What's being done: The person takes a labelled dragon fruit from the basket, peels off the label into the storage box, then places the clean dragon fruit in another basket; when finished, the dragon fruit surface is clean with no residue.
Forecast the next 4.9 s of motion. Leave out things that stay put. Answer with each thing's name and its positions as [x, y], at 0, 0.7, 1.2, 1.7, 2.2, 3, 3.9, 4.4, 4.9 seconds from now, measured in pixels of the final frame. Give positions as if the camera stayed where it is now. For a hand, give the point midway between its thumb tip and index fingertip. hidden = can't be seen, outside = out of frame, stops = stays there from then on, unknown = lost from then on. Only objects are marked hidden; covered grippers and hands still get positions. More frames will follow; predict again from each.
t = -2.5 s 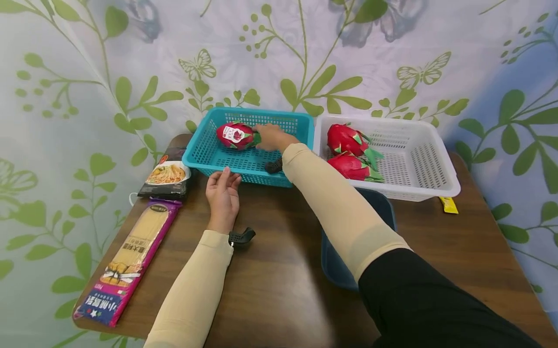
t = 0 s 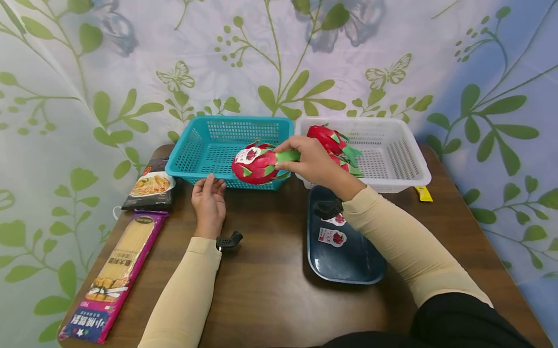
red dragon fruit with green tips: [258, 163] [258, 212] [257, 218] [254, 221] [257, 219] stops
white and red fruit label sticker: [248, 155] [247, 205] [246, 211] [244, 213] [248, 207] [249, 211] [323, 211] [330, 255] [330, 257]
left hand: [211, 176] [212, 175] [212, 175] [228, 183] [254, 213] stops
right hand: [279, 160] [276, 205] [275, 212] [275, 216] [275, 211] [260, 208] [337, 211] [344, 251] [346, 254]

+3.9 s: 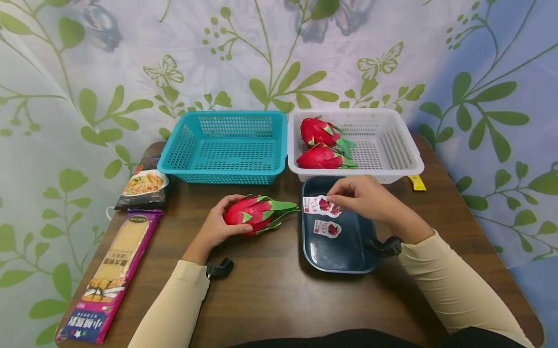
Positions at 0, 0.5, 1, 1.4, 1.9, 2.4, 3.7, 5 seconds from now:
red dragon fruit with green tips: [253, 214] [253, 213] [253, 214] [253, 213] [253, 214] [253, 214] [251, 218] [363, 131]
white and red fruit label sticker: [317, 204] [325, 248] stops
left hand: [250, 211] [250, 211] [250, 210] [250, 210] [250, 210] [250, 210] [248, 213] [369, 131]
right hand: [331, 204] [339, 244] [341, 246] [341, 232] [351, 202] [391, 177] [386, 170] [388, 171]

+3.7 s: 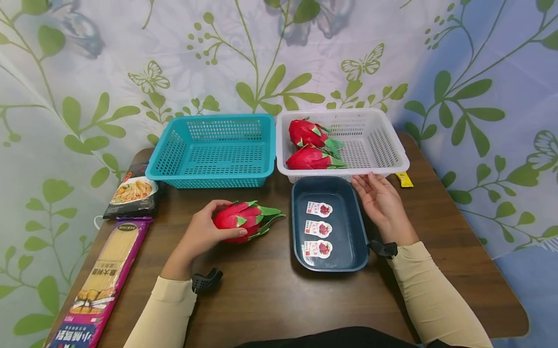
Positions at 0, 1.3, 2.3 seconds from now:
red dragon fruit with green tips: [242, 220] [349, 131] [360, 150]
left hand: [239, 216] [355, 131] [361, 147]

